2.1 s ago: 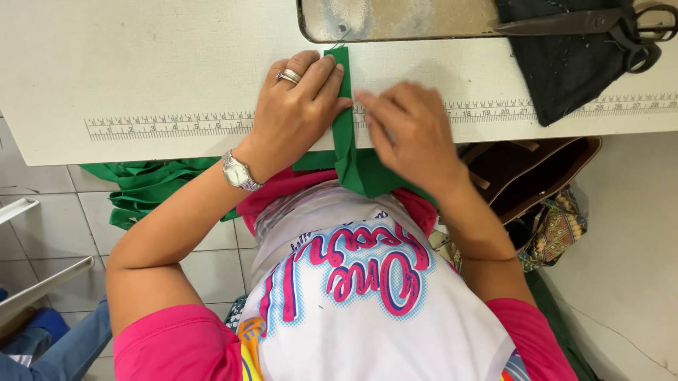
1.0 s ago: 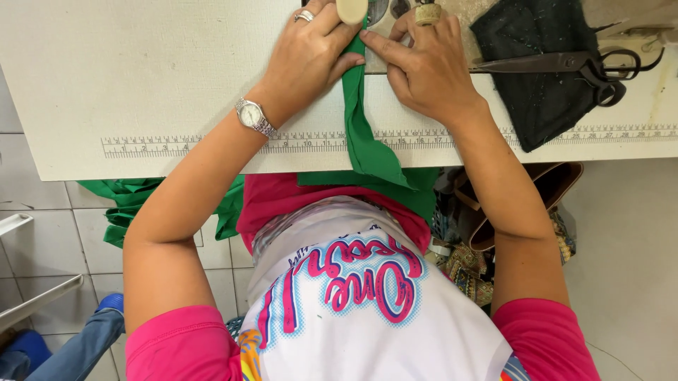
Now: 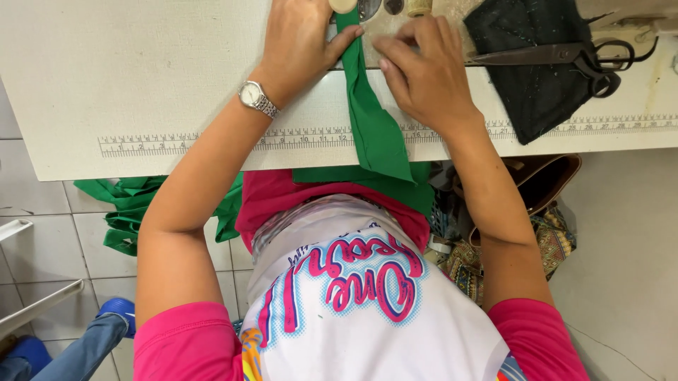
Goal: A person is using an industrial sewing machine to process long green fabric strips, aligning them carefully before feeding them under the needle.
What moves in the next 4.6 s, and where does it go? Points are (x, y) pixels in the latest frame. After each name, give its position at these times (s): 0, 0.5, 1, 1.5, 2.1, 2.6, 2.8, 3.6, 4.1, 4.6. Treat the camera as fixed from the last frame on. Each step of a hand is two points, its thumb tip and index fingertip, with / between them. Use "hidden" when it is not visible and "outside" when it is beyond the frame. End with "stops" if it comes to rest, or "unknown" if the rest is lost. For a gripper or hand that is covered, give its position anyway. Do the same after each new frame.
long green fabric strip: (363, 106) (342, 129) (334, 161) (350, 131) (346, 124) (349, 131) (348, 127) (357, 109) (370, 111) (331, 137)
left hand: (362, 24)/(339, 3) (346, 160)/(342, 138) (346, 206)/(330, 169) (348, 191)/(348, 180) (354, 192)/(350, 168) (336, 96)/(355, 79) (340, 93)/(359, 73) (349, 35)/(353, 43) (369, 78)/(338, 83) (337, 170)/(330, 155)
right hand: (384, 56)/(379, 44) (372, 198)/(349, 190) (345, 156)/(341, 152) (350, 159)/(349, 159) (350, 161)/(349, 162) (360, 151)/(360, 158) (358, 142)/(358, 145) (358, 65)/(358, 71) (358, 37)/(355, 36) (370, 107)/(370, 90)

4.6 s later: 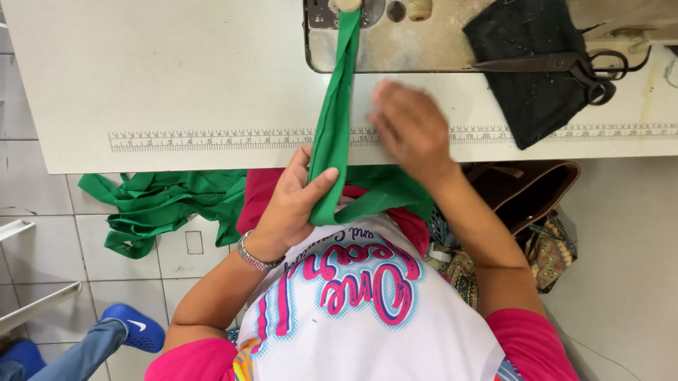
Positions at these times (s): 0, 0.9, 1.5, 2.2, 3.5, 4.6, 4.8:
long green fabric strip: (333, 138) (348, 122) (347, 119) (347, 113) (340, 139) (348, 124) (349, 125)
left hand: (337, 170)/(330, 155) (348, 176)/(347, 164) (350, 155)/(351, 133) (348, 81)/(360, 72) (346, 177)/(335, 156) (351, 184)/(350, 168) (350, 185)/(352, 166)
right hand: (371, 109)/(371, 93) (345, 161)/(345, 159) (349, 161)/(350, 165) (358, 115)/(355, 118) (374, 107)/(373, 90) (352, 167)/(352, 166) (352, 163)/(353, 167)

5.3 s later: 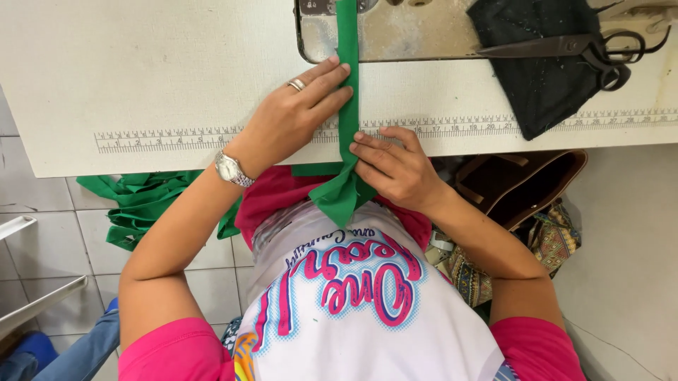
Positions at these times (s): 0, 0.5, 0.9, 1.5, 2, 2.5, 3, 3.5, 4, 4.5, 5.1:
long green fabric strip: (349, 122) (347, 105) (337, 103) (351, 97) (338, 99) (335, 131) (347, 108) (347, 107) (350, 102) (341, 100) (355, 88)
left hand: (332, 98)/(348, 91) (343, 75)/(357, 64) (350, 44)/(359, 30) (331, 26)/outside (340, 131)/(336, 115) (347, 175)/(335, 153) (349, 173)/(350, 158) (348, 172)/(350, 155) (338, 68)/(352, 62) (339, 35)/(354, 16) outside
right hand: (357, 159)/(359, 167) (357, 119)/(355, 126) (354, 80)/(354, 84) (352, 39)/(354, 36) (369, 50)/(371, 17) (348, 150)/(339, 144) (348, 155)/(349, 151) (350, 155)/(349, 155) (359, 138)/(358, 143) (356, 83)/(351, 85) (358, 31)/(353, 31)

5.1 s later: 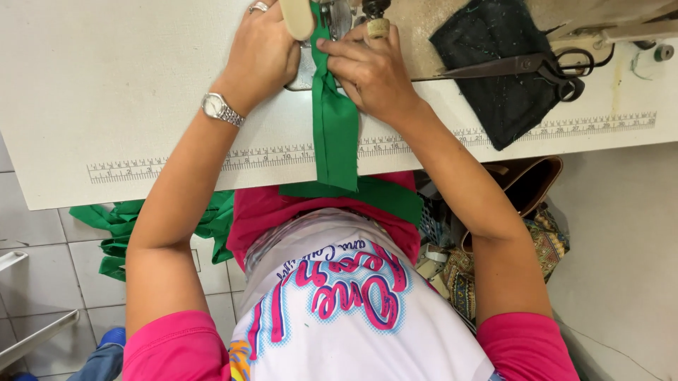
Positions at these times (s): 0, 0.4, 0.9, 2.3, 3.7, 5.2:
long green fabric strip: (334, 114) (326, 118) (319, 164) (330, 144) (330, 141) (319, 119)
left hand: (295, 38)/(298, 32) (330, 132)/(326, 121) (342, 206)/(332, 190) (320, 203)/(321, 199) (318, 114)/(320, 119) (317, 70)/(299, 70)
right hand: (333, 64)/(329, 65) (341, 67)/(332, 48) (333, 172)/(324, 167) (335, 180)/(334, 176) (337, 173)/(341, 182) (329, 63)/(327, 59)

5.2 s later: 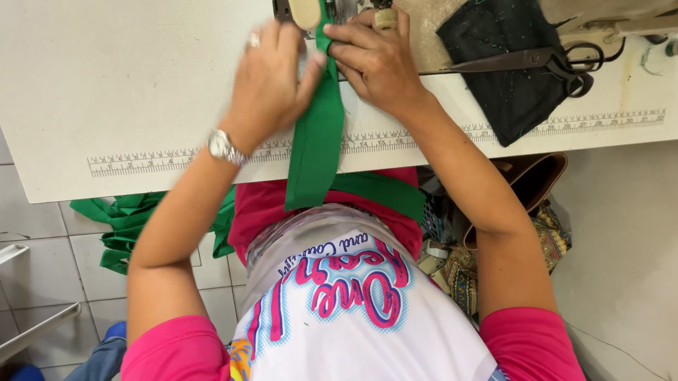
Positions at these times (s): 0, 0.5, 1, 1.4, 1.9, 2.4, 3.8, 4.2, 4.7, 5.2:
long green fabric strip: (322, 114) (321, 140) (327, 135) (328, 126) (328, 126) (333, 127) (327, 81) (320, 92) (320, 94) (326, 90)
left hand: (322, 64)/(303, 64) (326, 168)/(315, 148) (327, 178)/(316, 170) (334, 183)/(335, 169) (340, 188)/(335, 164) (320, 100)/(336, 84) (335, 87)/(307, 88) (326, 117)/(318, 110) (328, 137)/(319, 125) (333, 148)/(331, 140)
right hand: (333, 58)/(331, 53) (343, 130)/(343, 114) (329, 165)/(326, 160) (333, 165)/(334, 163) (333, 166)/(332, 165) (341, 156)/(346, 162) (332, 52)/(333, 54) (344, 106)/(347, 88) (330, 131)/(317, 120) (335, 153)/(329, 148)

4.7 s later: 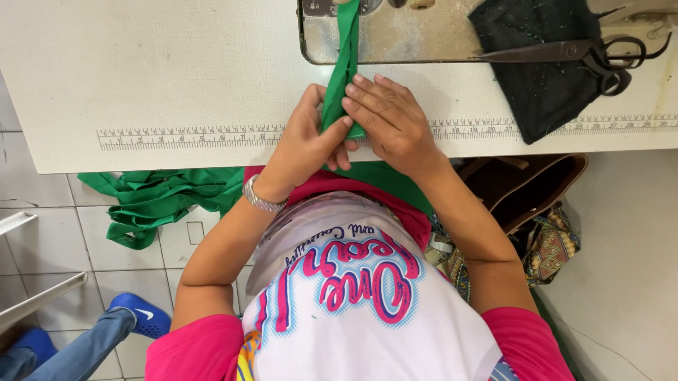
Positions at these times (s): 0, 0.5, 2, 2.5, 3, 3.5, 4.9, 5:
long green fabric strip: (342, 74) (349, 70) (351, 51) (357, 41) (357, 38) (356, 36) (358, 21) (358, 12)
left hand: (348, 121)/(339, 107) (352, 133)/(350, 123) (335, 38)/(340, 37) (349, 63)/(351, 45) (351, 69)/(345, 47) (353, 71)/(347, 48) (345, 35)/(354, 15) (345, 34)/(353, 9)
right hand: (351, 114)/(339, 101) (354, 137)/(347, 132) (367, 100)/(355, 96) (369, 89)/(357, 79) (384, 77)/(371, 54) (374, 82)/(366, 60) (369, 58)/(362, 29) (367, 61)/(358, 24)

